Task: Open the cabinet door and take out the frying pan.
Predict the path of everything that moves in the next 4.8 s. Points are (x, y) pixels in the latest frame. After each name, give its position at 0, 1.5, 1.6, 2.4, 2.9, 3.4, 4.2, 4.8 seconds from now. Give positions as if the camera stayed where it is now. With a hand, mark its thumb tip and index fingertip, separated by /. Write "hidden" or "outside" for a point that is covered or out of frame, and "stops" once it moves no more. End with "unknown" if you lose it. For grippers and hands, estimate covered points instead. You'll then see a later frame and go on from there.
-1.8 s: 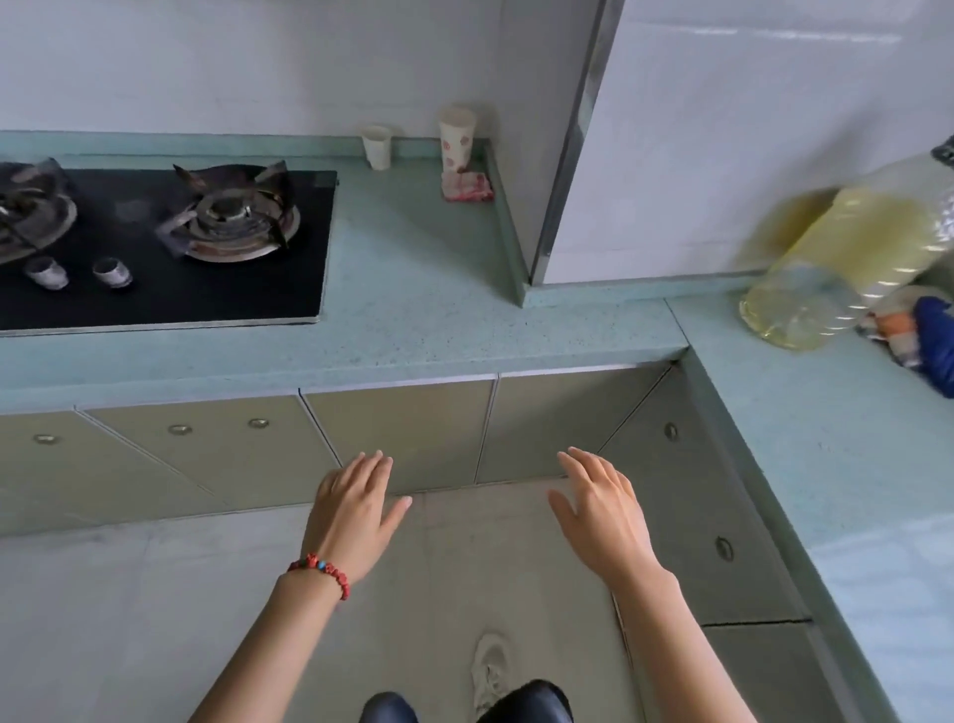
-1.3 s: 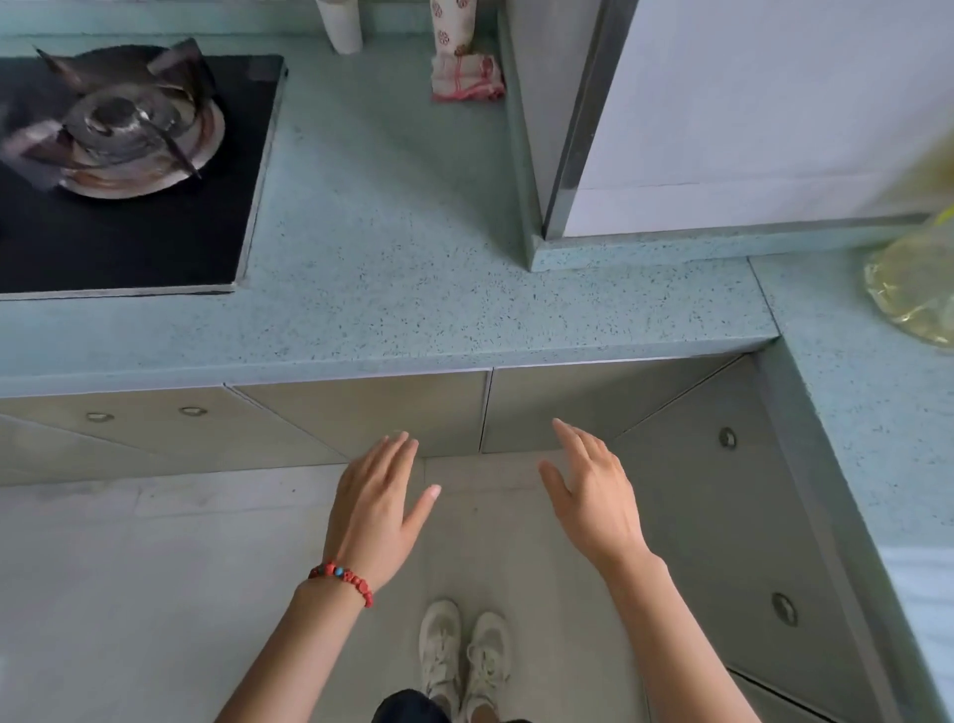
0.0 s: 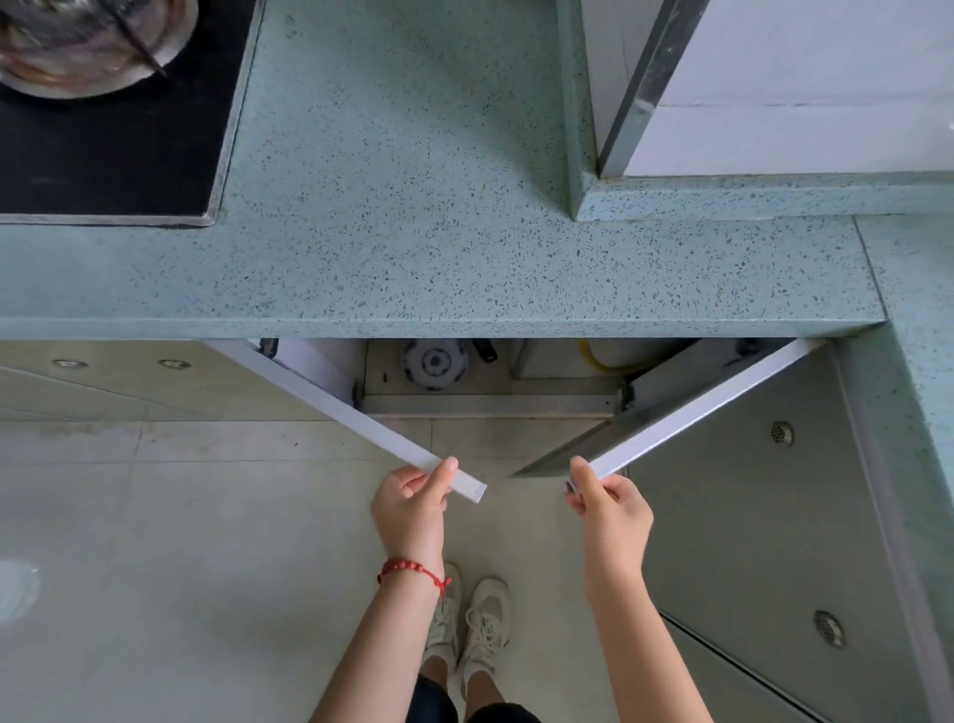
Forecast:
olive cabinet door with silver frame: (355, 414) (294, 483) (289, 481) (232, 459) stops
olive cabinet door with silver frame: (674, 410) (703, 449) (706, 448) (588, 414) stops
black frying pan: (483, 349) (483, 349) (483, 349) (483, 349) (483, 349) (483, 349) (440, 365) (443, 362)
left hand: (446, 457)/(436, 466) (208, 688)/(216, 695) (201, 693)/(190, 692) (440, 576)/(409, 530) (435, 471)/(415, 439) (450, 403)/(435, 380) (461, 356)/(449, 341) (465, 345)/(463, 356)
right hand: (575, 457)/(588, 492) (804, 670)/(798, 660) (800, 686)/(784, 674) (579, 555)/(594, 509) (518, 451)/(532, 424) (490, 389)/(500, 370) (472, 348)/(469, 350) (466, 372)/(468, 361)

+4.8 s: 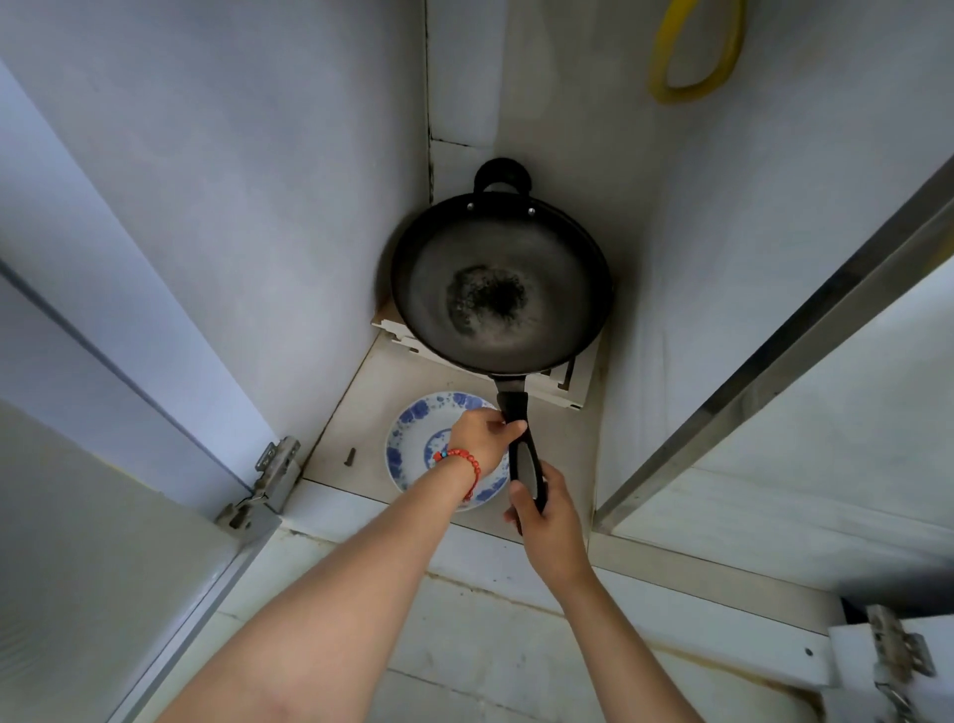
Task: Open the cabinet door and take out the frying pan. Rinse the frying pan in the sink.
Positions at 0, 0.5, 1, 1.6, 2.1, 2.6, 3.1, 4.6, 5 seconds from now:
black frying pan: (501, 283) (499, 292) (466, 282) hidden hidden hidden hidden hidden hidden
left hand: (522, 420)/(512, 446) (514, 425)/(524, 426) (509, 427)/(522, 428) (518, 608)/(543, 603) unknown
right hand: (513, 478)/(520, 457) (500, 462)/(498, 474) (500, 475)/(499, 497) (480, 719)/outside unknown

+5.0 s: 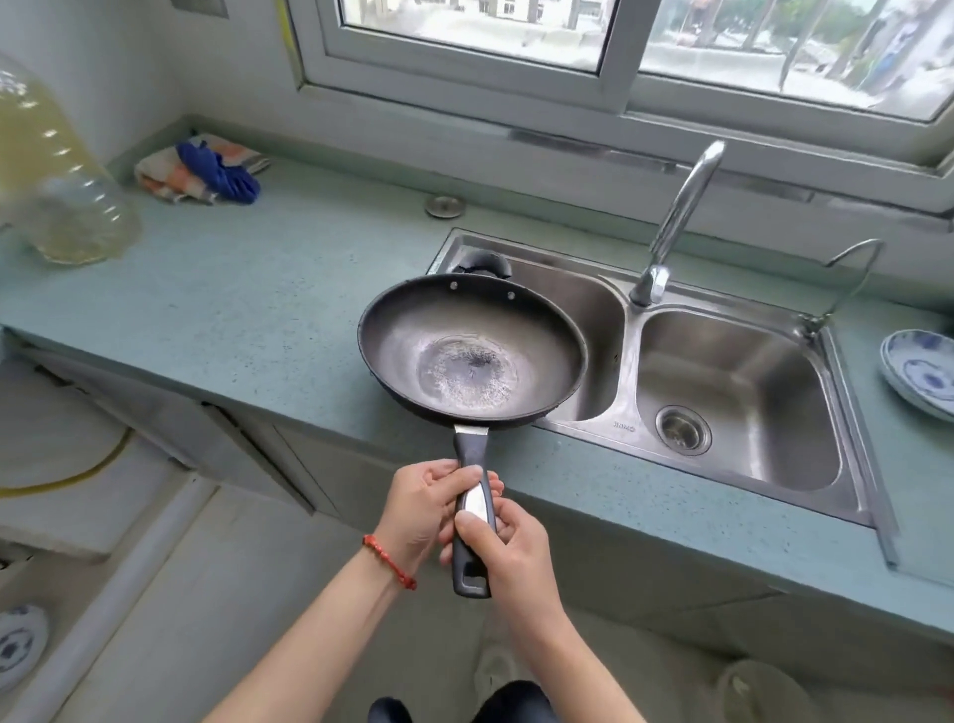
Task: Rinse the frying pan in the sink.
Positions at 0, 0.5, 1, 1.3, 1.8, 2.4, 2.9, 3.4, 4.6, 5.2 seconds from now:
black frying pan: (473, 350) (509, 316) (509, 313) (512, 319) (529, 322) (536, 319) (538, 317) (530, 318) (511, 307) (538, 301)
chrome faucet lever: (656, 286) (656, 286) (656, 286) (656, 286) (656, 286) (668, 275) stops
left hand: (480, 471)/(492, 481) (506, 409)/(516, 418) (503, 393)/(511, 402) (499, 393)/(505, 403) (503, 395)/(505, 397) (502, 390)/(502, 396) (510, 385)/(503, 397) (507, 390)/(505, 399) (511, 401)/(513, 411) (542, 416)/(550, 416)
right hand: (456, 516)/(454, 516) (487, 428)/(483, 441) (478, 399)/(476, 405) (484, 388)/(484, 403) (621, 334)/(613, 341) (661, 294)/(662, 295) (675, 284)/(679, 285) (669, 310)/(674, 309) (479, 399)/(478, 399) (507, 436)/(512, 438)

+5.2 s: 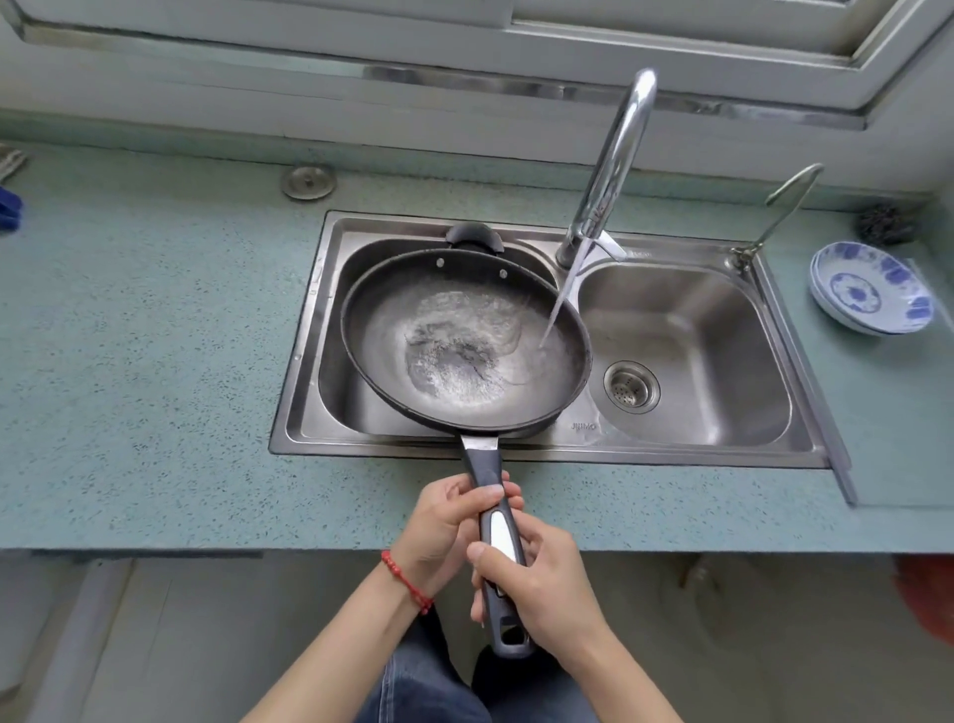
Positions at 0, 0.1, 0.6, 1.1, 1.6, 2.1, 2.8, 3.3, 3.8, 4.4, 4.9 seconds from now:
black frying pan: (465, 341) (463, 328) (453, 309) (430, 309) (425, 298) (468, 331) (527, 345) (543, 344) (530, 332) (531, 340) (552, 347)
left hand: (505, 494)/(513, 483) (522, 499)/(516, 483) (517, 499)/(511, 493) (514, 489)/(509, 478) (507, 484)/(494, 485) (520, 477)/(514, 473) (557, 470)/(556, 471) (570, 464)/(570, 463) (581, 462)/(583, 457) (579, 473)/(580, 472) (583, 489)/(588, 487)
right hand: (470, 552)/(477, 547) (482, 555)/(489, 550) (492, 554)/(497, 563) (488, 556)/(501, 571) (496, 541)/(491, 558) (493, 540)/(499, 559) (532, 533)/(535, 537) (550, 528)/(552, 530) (562, 523)/(559, 529) (560, 516)/(557, 546) (569, 538)/(566, 561)

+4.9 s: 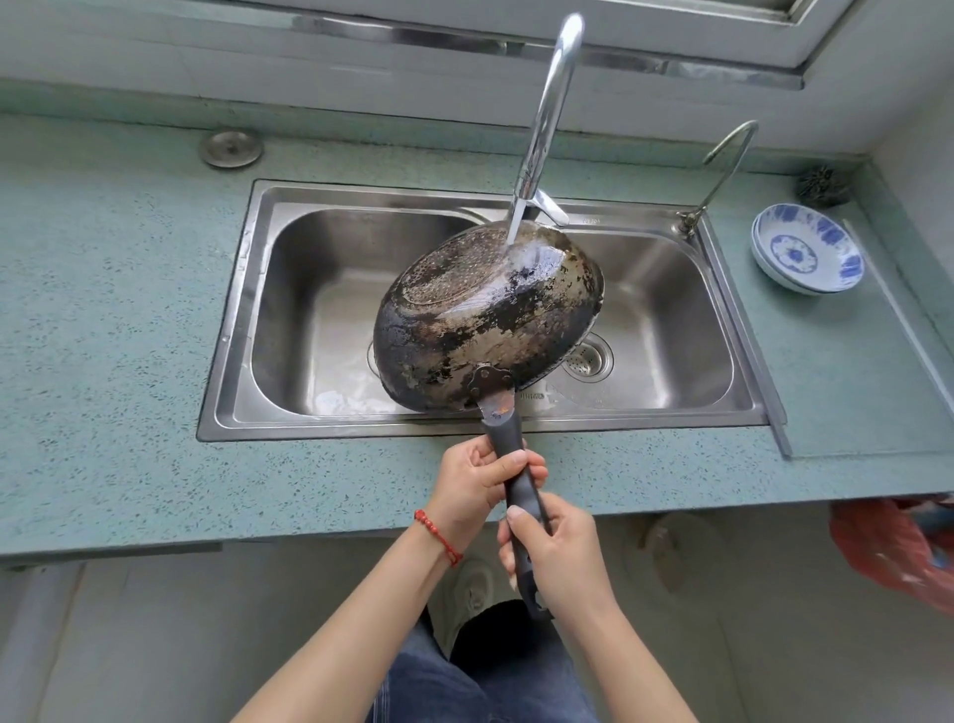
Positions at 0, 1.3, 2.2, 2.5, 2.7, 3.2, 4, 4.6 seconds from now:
black frying pan: (487, 315) (478, 302) (378, 298) (353, 291) (331, 274) (345, 274) (340, 268) (375, 294)
left hand: (524, 458)/(528, 456) (520, 438)/(524, 440) (479, 428)/(491, 420) (468, 431)/(469, 424) (470, 421)/(472, 422) (453, 412)/(476, 410) (460, 429)/(461, 435) (449, 433)/(459, 443)
right hand: (509, 507)/(504, 530) (496, 494)/(494, 513) (462, 504)/(460, 499) (455, 494)/(446, 509) (458, 479)/(454, 490) (446, 471)/(468, 515) (463, 484)/(446, 509) (436, 498)/(427, 513)

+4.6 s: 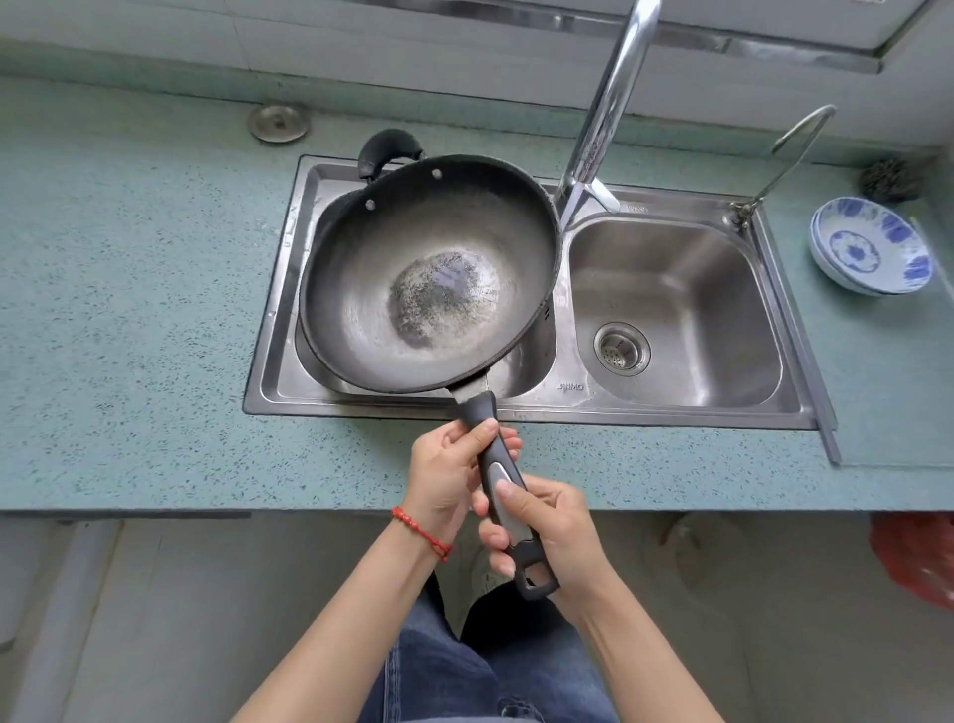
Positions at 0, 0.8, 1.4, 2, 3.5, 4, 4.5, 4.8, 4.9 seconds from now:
black frying pan: (431, 276) (444, 325) (421, 317) (435, 309) (460, 304) (435, 310) (420, 313) (424, 309) (425, 307)
chrome faucet lever: (604, 197) (604, 197) (604, 197) (604, 197) (592, 194) (579, 202) stops
left hand: (495, 420)/(505, 430) (474, 427)/(486, 443) (447, 400)/(459, 415) (449, 419)/(456, 423) (450, 418)/(457, 421) (444, 414)/(445, 421) (446, 403)/(461, 429) (454, 404)/(476, 419) (454, 413)/(476, 426)
right hand: (486, 484)/(476, 498) (453, 478)/(434, 515) (425, 429)/(415, 450) (486, 399)/(482, 402) (580, 217)/(575, 228) (479, 364)/(477, 387) (419, 418)/(416, 440) (429, 424)/(423, 447) (430, 436)/(426, 458)

